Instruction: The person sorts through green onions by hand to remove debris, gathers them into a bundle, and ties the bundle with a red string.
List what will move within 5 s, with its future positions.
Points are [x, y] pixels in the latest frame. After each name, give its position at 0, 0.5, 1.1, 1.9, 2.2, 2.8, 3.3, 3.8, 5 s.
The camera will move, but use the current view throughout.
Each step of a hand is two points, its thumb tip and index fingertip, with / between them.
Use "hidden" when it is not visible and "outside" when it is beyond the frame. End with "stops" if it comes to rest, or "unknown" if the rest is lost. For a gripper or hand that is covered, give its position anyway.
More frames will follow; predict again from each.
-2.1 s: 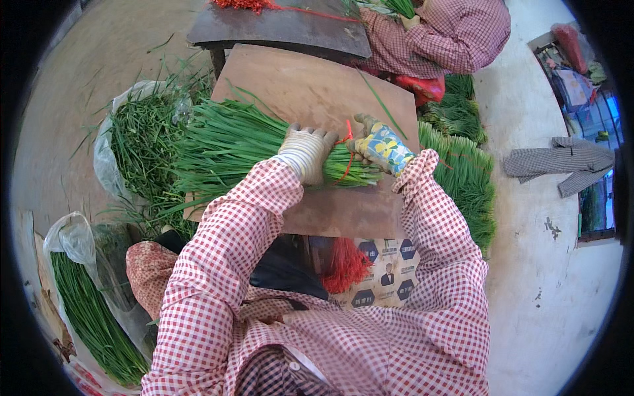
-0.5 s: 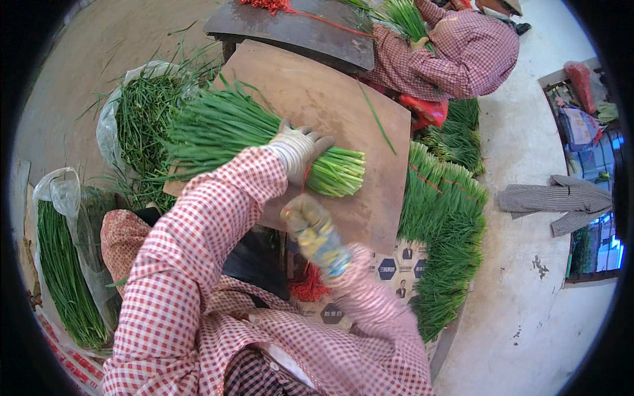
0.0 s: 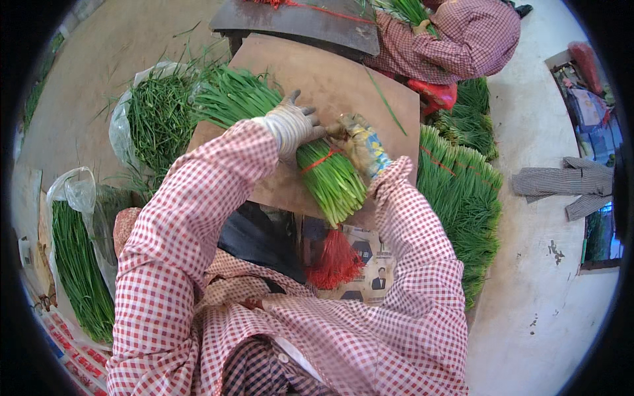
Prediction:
bundle of green onions: [277, 134] [281, 145] [356, 41] [234, 134] [239, 143] [256, 123] [262, 118] [258, 121] [248, 141]
red string: [321, 159] [298, 180] [311, 155] [300, 135] [298, 130] [289, 123] [285, 116] [291, 125] [293, 150]
left hand: [289, 160]/[324, 128] [321, 204]/[308, 186] [318, 188]/[294, 120] [314, 207]/[311, 177] [293, 180]/[293, 135] [285, 143]/[300, 100] [287, 140]/[299, 100] [281, 143]/[293, 97] [292, 169]/[300, 119]
right hand: [341, 118]/[336, 113] [303, 178]/[311, 185] [303, 169]/[315, 112] [295, 150]/[315, 121] [314, 182]/[322, 126] [331, 113]/[335, 85] [285, 139]/[293, 135] [300, 139]/[305, 138] [334, 157]/[339, 147]

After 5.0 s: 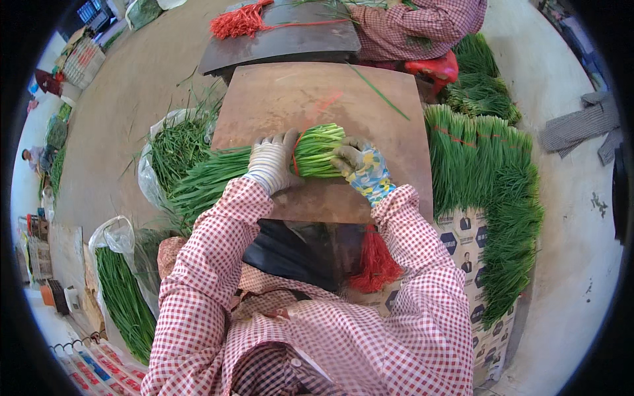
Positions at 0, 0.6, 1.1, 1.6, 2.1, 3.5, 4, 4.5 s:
bundle of green onions: [253, 166] [247, 177] [244, 179] [236, 187] [210, 204] [310, 146] [439, 305] [545, 247]
red string: [296, 164] [316, 143] [303, 142] [318, 185] hidden [330, 189] [444, 244] [571, 215]
left hand: [299, 182]/[295, 134] [302, 185]/[297, 138] [314, 182]/[317, 135] [313, 181]/[312, 145] [326, 166]/[322, 147] [333, 159]/[326, 118] [418, 273]/[418, 238] [341, 223]/[348, 207]
right hand: [336, 161]/[337, 150] [334, 139]/[324, 117] [315, 141]/[311, 153] [307, 229]/[310, 225] [212, 180]/[221, 173] [355, 253]/[369, 237] [399, 300]/[419, 270] [550, 237]/[546, 248]

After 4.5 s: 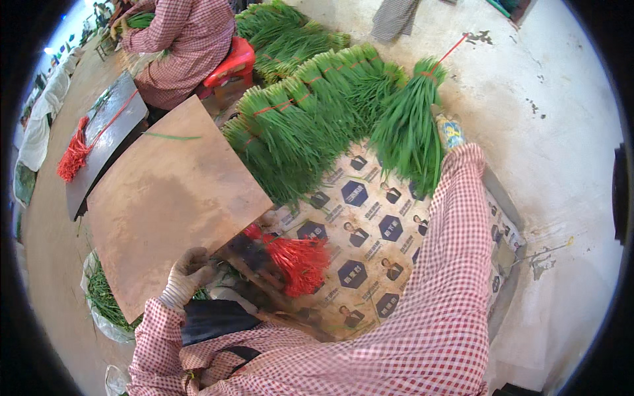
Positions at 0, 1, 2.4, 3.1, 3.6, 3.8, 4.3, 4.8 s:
bundle of green onions: [414, 124] [337, 162] hidden hidden hidden hidden hidden hidden
red string: hidden hidden [133, 241] [151, 283] [105, 348] hidden hidden hidden
left hand: [209, 270]/[206, 253] [225, 246]/[225, 208] [139, 357]/[115, 344] outside outside outside outside outside
right hand: [429, 106]/[440, 118] [315, 302]/[320, 296] [143, 163]/[135, 164] [148, 248]/[138, 223] [149, 378]/[147, 378] outside outside outside

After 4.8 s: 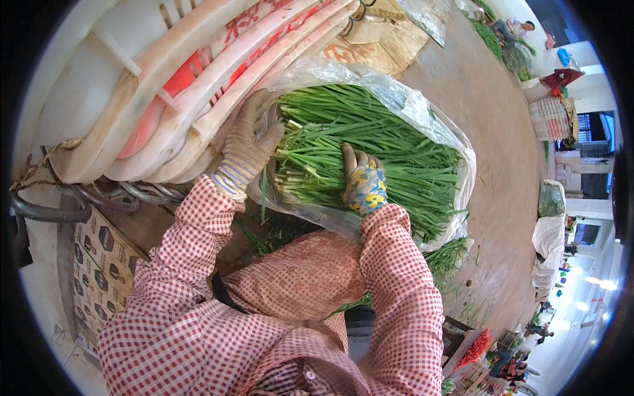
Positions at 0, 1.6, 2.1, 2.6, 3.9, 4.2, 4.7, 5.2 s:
loose bunch of green onions: [357, 166] [353, 156] [350, 155] [351, 174] [405, 188] [418, 205] [451, 220] [478, 336]
left hand: [279, 130]/[265, 92] [309, 163]/[309, 149] [313, 176]/[314, 162] [324, 188]/[323, 156] [386, 221]/[378, 150] [415, 196]/[424, 188] [332, 213]/[348, 168] [357, 236]/[385, 198]
right hand: [349, 180]/[347, 143] [314, 173]/[326, 112] [337, 157]/[336, 137] [320, 201]/[358, 134] [399, 193]/[414, 169] [404, 216]/[440, 186] [499, 232]/[504, 221] [500, 382]/[503, 371]

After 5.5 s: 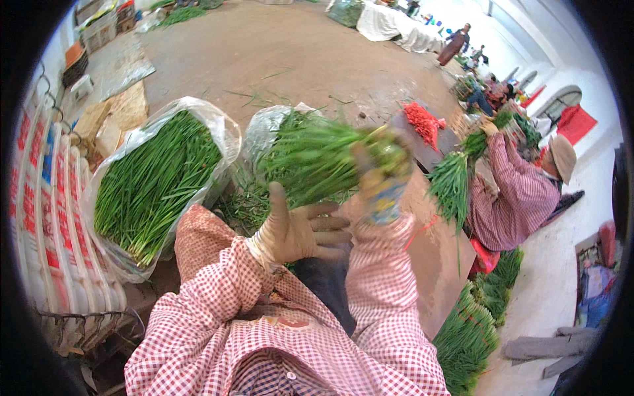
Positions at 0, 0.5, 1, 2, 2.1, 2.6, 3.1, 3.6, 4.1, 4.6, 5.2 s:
loose bunch of green onions: [332, 158] [301, 177] [433, 145] [366, 127] [366, 127] [403, 117] [395, 132] [420, 116] [272, 205] [225, 232] [248, 276]
left hand: [280, 185]/[342, 209] [271, 196]/[294, 173] [399, 207]/[414, 180] [291, 193]/[301, 156] [291, 197]/[301, 166] [244, 205]/[249, 195] [335, 173]/[339, 167] [256, 234]/[253, 223] [282, 176]/[297, 182] [217, 255]/[240, 232] [235, 318]/[252, 287]
right hand: [355, 147]/[376, 134] [323, 292]/[301, 232] [404, 182]/[412, 159] [358, 106]/[350, 114] [357, 110]/[353, 117] [414, 93]/[401, 95] [406, 109]/[396, 113] [432, 94]/[423, 97] [263, 207]/[257, 182] [279, 246]/[267, 220] [352, 179]/[354, 169]

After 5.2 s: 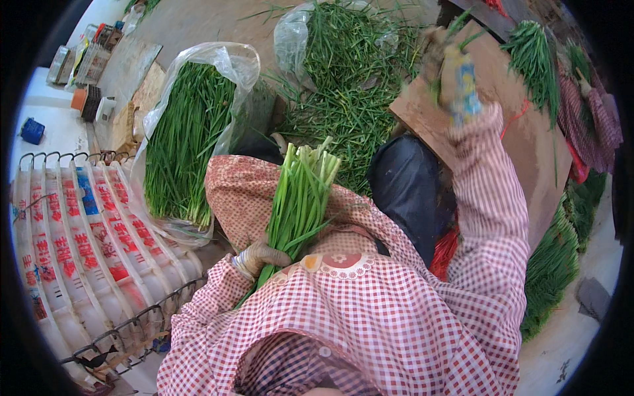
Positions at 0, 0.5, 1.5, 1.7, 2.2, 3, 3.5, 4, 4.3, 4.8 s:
loose bunch of green onions: [295, 213] [294, 211] [297, 208] [296, 209] [309, 211] [311, 210] [322, 209] [316, 226] [292, 216] [297, 216]
left hand: [286, 267]/[305, 223] [299, 265]/[298, 208] [295, 261]/[296, 214] [298, 258]/[289, 210] [278, 218]/[302, 214] [289, 215]/[313, 210] [300, 220]/[314, 212] [307, 231]/[320, 213] [291, 267]/[300, 221] [294, 271]/[301, 220]
right hand: [396, 58]/[395, 44] [340, 139]/[339, 126] [323, 160]/[316, 138] [332, 153]/[317, 143] [326, 126]/[332, 106] [323, 181]/[322, 171] [351, 78]/[350, 58] [258, 191]/[257, 189] [348, 40]/[352, 37] [318, 130]/[313, 120]

